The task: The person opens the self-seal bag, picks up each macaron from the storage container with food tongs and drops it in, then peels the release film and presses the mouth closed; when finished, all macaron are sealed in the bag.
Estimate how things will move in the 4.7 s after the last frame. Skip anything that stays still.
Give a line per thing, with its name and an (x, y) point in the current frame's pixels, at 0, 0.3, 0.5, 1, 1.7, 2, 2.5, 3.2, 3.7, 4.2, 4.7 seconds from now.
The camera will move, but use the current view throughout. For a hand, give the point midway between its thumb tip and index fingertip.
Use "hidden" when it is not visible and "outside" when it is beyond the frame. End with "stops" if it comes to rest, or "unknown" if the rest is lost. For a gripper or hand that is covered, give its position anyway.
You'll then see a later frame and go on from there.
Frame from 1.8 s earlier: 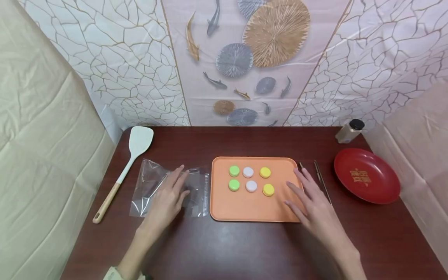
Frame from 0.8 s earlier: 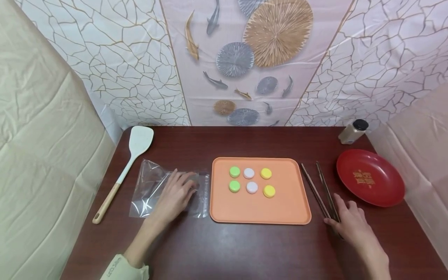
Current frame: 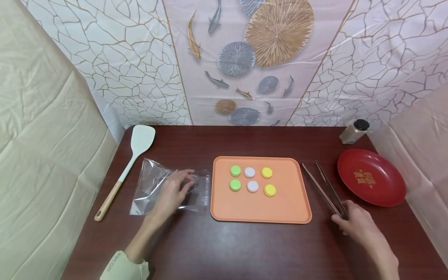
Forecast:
metal food tongs: (328, 192) (329, 189) (329, 187) (328, 184) (301, 188) (299, 188) (295, 186) (247, 193) (222, 192) (201, 193) (187, 191)
yellow macaron: (267, 172) (267, 172) (267, 172) (267, 172) (267, 172) (267, 172) (261, 170) (212, 187) (188, 190) (169, 192) (150, 193)
right hand: (340, 209) (342, 203) (342, 200) (342, 200) (323, 202) (318, 199) (314, 195) (268, 199) (241, 195) (219, 194) (206, 195)

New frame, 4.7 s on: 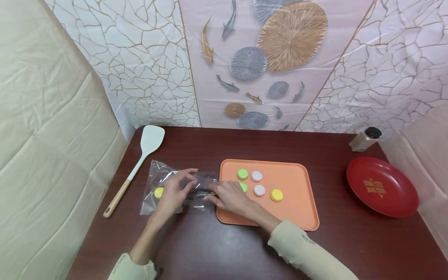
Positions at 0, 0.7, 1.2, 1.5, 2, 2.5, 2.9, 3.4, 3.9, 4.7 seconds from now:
metal food tongs: (196, 192) (202, 194) (249, 198) (280, 198) (310, 206) (314, 210) (315, 210) (313, 207) (280, 202) (236, 194)
yellow macaron: (277, 194) (277, 194) (277, 194) (277, 194) (277, 194) (277, 194) (278, 194) (274, 191) (243, 192) (204, 189)
right hand: (214, 197) (221, 196) (270, 205) (300, 208) (328, 216) (333, 220) (335, 218) (331, 215) (299, 208) (255, 200)

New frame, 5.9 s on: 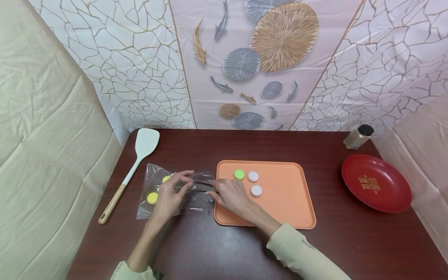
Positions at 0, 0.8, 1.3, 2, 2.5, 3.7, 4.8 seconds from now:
metal food tongs: (197, 186) (197, 186) (206, 191) (275, 196) (294, 204) (276, 200) (215, 193)
pale lilac macaron: (256, 191) (256, 191) (256, 191) (256, 191) (256, 191) (238, 190) (185, 192)
right hand: (214, 189) (205, 189) (225, 197) (295, 205) (314, 211) (294, 207) (234, 195)

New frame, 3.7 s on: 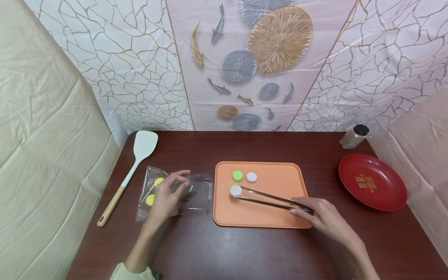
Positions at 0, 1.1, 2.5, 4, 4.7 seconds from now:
metal food tongs: (274, 200) (214, 194) (233, 192) (280, 188) (260, 191)
pale lilac macaron: (236, 191) (184, 193) hidden hidden hidden
pale lilac macaron: (251, 177) (251, 177) (251, 177) (246, 176) (225, 185)
right hand: (292, 206) (232, 196) (255, 195) (298, 195) (277, 196)

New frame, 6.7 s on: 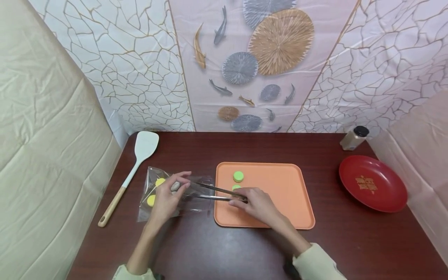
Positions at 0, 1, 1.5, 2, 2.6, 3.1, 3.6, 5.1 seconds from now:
metal food tongs: (216, 194) (270, 199) (270, 196) (249, 194) (219, 198) (222, 198) (262, 183) (226, 190)
green macaron: (236, 188) (236, 188) (236, 188) (214, 187) (187, 196) stops
green macaron: (238, 177) (238, 177) (238, 177) (238, 177) (238, 177) (238, 177) (238, 177) (195, 186)
right hand: (236, 201) (287, 205) (287, 202) (267, 201) (238, 202) (240, 200) (280, 190) (244, 195)

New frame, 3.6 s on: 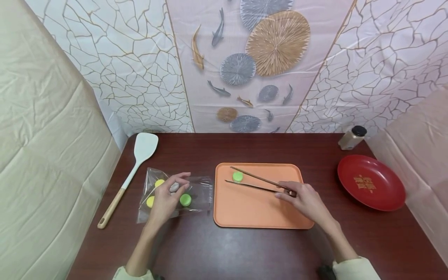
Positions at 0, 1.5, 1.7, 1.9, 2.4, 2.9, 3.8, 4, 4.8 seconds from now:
metal food tongs: (261, 183) (225, 190) (218, 189) (214, 188) (216, 189) (268, 191) (326, 193) (324, 194) (322, 203)
green macaron: (237, 177) (194, 186) (189, 186) stops
right hand: (279, 190) (243, 195) (236, 193) (231, 192) (232, 193) (287, 198) (340, 203) (335, 212) (322, 205)

